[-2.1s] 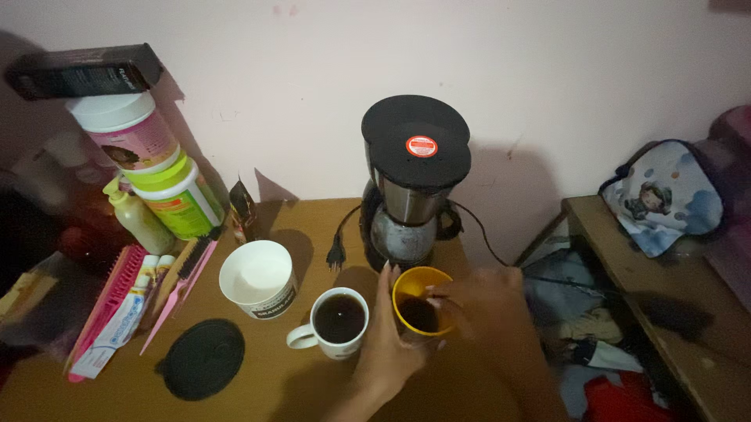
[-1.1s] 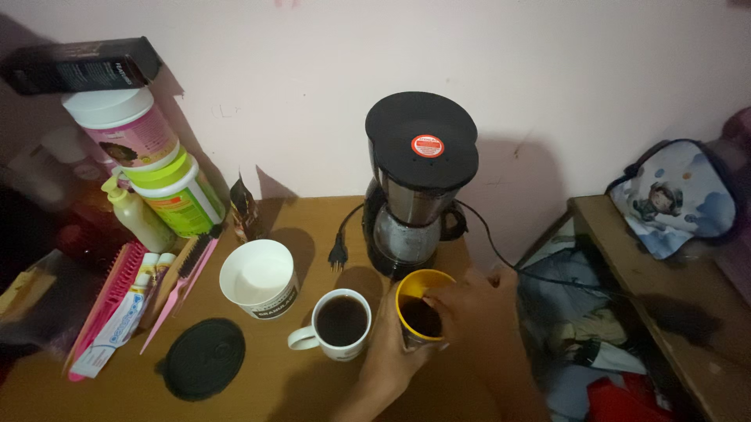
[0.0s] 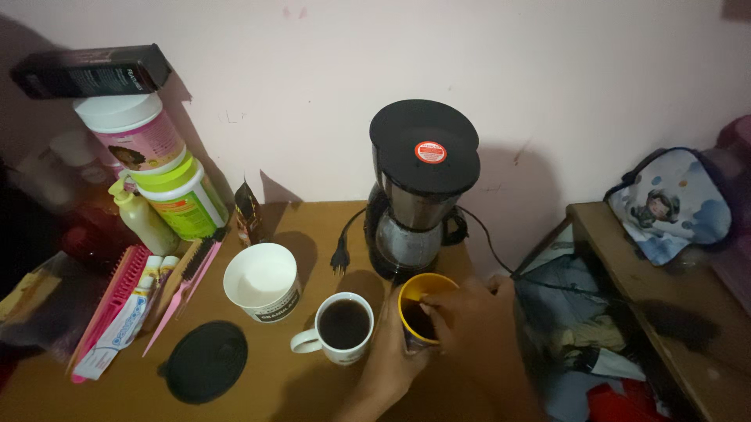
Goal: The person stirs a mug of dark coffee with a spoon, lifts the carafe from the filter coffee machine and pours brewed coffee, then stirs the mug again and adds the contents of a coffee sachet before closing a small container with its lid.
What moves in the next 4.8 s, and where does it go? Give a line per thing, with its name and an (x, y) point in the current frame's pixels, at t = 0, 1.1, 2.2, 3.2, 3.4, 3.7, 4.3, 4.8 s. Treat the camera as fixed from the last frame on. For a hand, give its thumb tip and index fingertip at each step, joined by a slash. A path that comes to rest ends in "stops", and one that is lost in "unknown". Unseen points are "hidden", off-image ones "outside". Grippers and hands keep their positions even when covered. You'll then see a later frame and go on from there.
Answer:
metal spoon with dark handle: hidden hidden hidden (436, 292) (433, 295) (458, 278) (365, 292) (354, 301)
left hand: (437, 348)/(414, 284) (433, 344)/(413, 283) (442, 338)/(417, 279) (453, 338)/(422, 273) (452, 344)/(396, 265) (426, 389)/(394, 313) (314, 317)/(309, 290) (324, 324)/(329, 312)
right hand: (427, 309)/(428, 298) (424, 313)/(427, 303) (432, 307)/(434, 297) (440, 293)/(443, 285) (439, 297)/(438, 283) (481, 287)/(478, 269) (371, 293)/(366, 280) (354, 307)/(353, 295)

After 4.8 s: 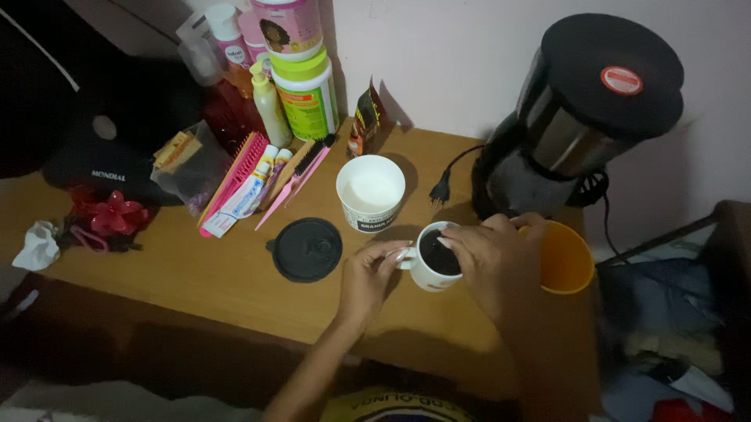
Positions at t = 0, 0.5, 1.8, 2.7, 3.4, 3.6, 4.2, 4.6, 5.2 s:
metal spoon with dark handle: (446, 239) hidden hidden hidden hidden (451, 258) (453, 260) (455, 261) (461, 249)
right hand: (445, 245)/(446, 233) (462, 254)/(456, 243) (454, 248)/(454, 236) (456, 257)/(457, 247) (459, 256)/(459, 243) (452, 263)/(454, 249) (455, 258)/(459, 247) (450, 268)/(455, 255) (468, 261)/(466, 243)

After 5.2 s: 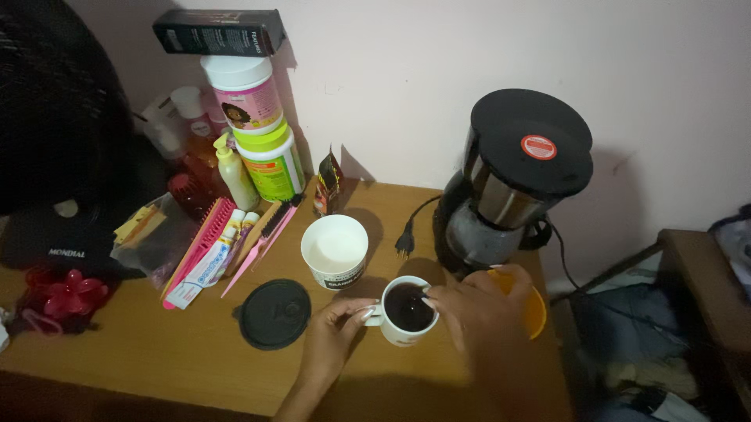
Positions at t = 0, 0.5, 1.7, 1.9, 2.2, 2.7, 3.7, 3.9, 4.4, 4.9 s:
metal spoon with dark handle: (427, 299) (449, 299) (547, 293) (519, 303) (490, 300) hidden hidden hidden (488, 306) (530, 299)
left hand: (367, 313)/(373, 306) (362, 314)/(368, 304) (462, 333)/(444, 266) (508, 361)/(467, 260) (508, 340)/(458, 252) (505, 349)/(456, 254) (508, 347)/(461, 252) (504, 348)/(465, 260) (503, 346)/(475, 264) (479, 364)/(444, 260)
right hand: (435, 310)/(431, 293) (478, 307)/(471, 300) (585, 303)/(590, 289) (546, 307)/(542, 294) (504, 306)/(499, 296) (487, 306)/(488, 293) (496, 310)/(495, 300) (487, 310)/(487, 298) (496, 314)/(495, 301) (554, 313)/(561, 303)

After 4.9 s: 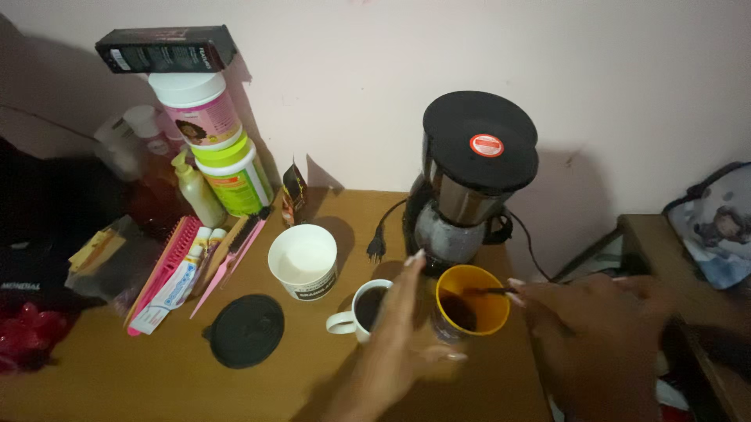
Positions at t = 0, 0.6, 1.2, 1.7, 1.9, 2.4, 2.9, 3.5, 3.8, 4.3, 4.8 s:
metal spoon with dark handle: (498, 291) (402, 300) (393, 296) (391, 309) (390, 303) (397, 308) (395, 300) (388, 308) (396, 301) (388, 309) (399, 308)
left hand: (455, 360)/(414, 260) (348, 316)/(349, 298) (352, 316)/(356, 308) (352, 316)/(355, 308) (353, 315)/(356, 311) (352, 316)/(353, 315) (350, 320)/(351, 318) stops
right hand: (520, 302)/(525, 292) (415, 311)/(410, 298) (393, 299)/(390, 295) (393, 317)/(391, 305) (387, 308)/(385, 294) (397, 316)/(395, 301) (399, 316)/(395, 299) (390, 320)/(387, 308) (398, 317)/(395, 302) (388, 322)/(388, 311) (401, 322)/(396, 307)

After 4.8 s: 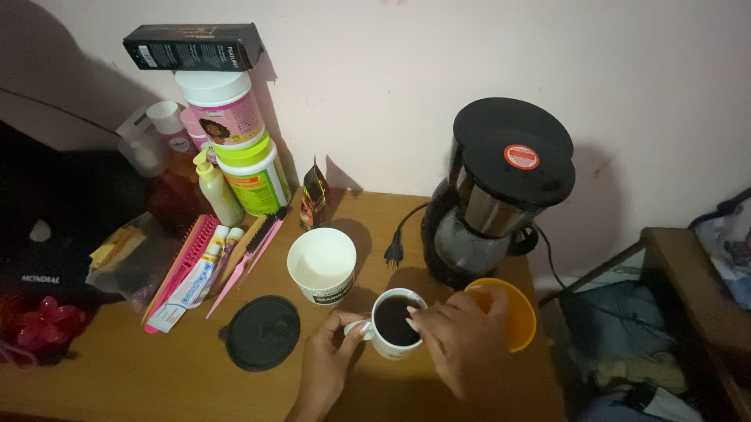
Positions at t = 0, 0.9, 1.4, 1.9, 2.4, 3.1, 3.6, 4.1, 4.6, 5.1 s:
metal spoon with dark handle: (415, 315) (414, 317) (408, 314) (409, 321) (411, 320) (409, 325) (415, 320) (410, 319) (431, 311) (526, 300)
left hand: (363, 327)/(366, 324) (362, 327)/(363, 324) (361, 328)/(363, 325) (362, 325)/(363, 322) (362, 325)/(365, 323) (361, 323)/(363, 322) (359, 324)/(361, 323) (359, 323)/(360, 321) (356, 323)/(360, 322) (354, 320)/(357, 306)
right hand: (418, 330)/(412, 315) (416, 332)/(412, 319) (410, 324)/(410, 311) (409, 332)/(406, 322) (415, 335)/(414, 326) (407, 334)/(407, 324) (417, 335)/(414, 325) (416, 337)/(411, 320) (451, 328)/(451, 309) (549, 309)/(560, 299)

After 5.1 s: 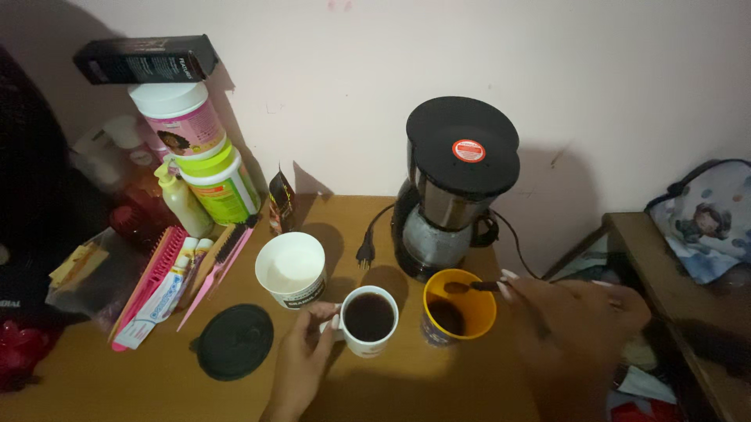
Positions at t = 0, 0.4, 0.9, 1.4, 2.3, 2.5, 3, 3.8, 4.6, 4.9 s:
metal spoon with dark handle: (483, 286) (491, 290) (500, 286) (534, 336) (447, 361) (434, 359) (424, 361) (366, 366) stops
round black plastic lid: (235, 341) (235, 341) (235, 341) (235, 341) (235, 341) (239, 339) (245, 333) (237, 330) (315, 252) (312, 255)
left hand: (333, 323)/(335, 309) (336, 313)/(339, 303) (335, 320)/(335, 304) (330, 325)/(330, 311) (293, 342)/(280, 317) (286, 343)/(243, 316) (282, 342)/(225, 308) (284, 339)/(213, 302) (336, 283)/(292, 204) (333, 285)/(292, 213)
right hand: (511, 295)/(520, 284) (507, 300)/(515, 288) (552, 286)/(560, 274) (574, 326)/(573, 322) (488, 358)/(494, 355) (476, 368)/(486, 365) (467, 367)/(475, 359) (258, 304)/(254, 283) (342, 233)/(340, 224) (337, 236)/(330, 229)

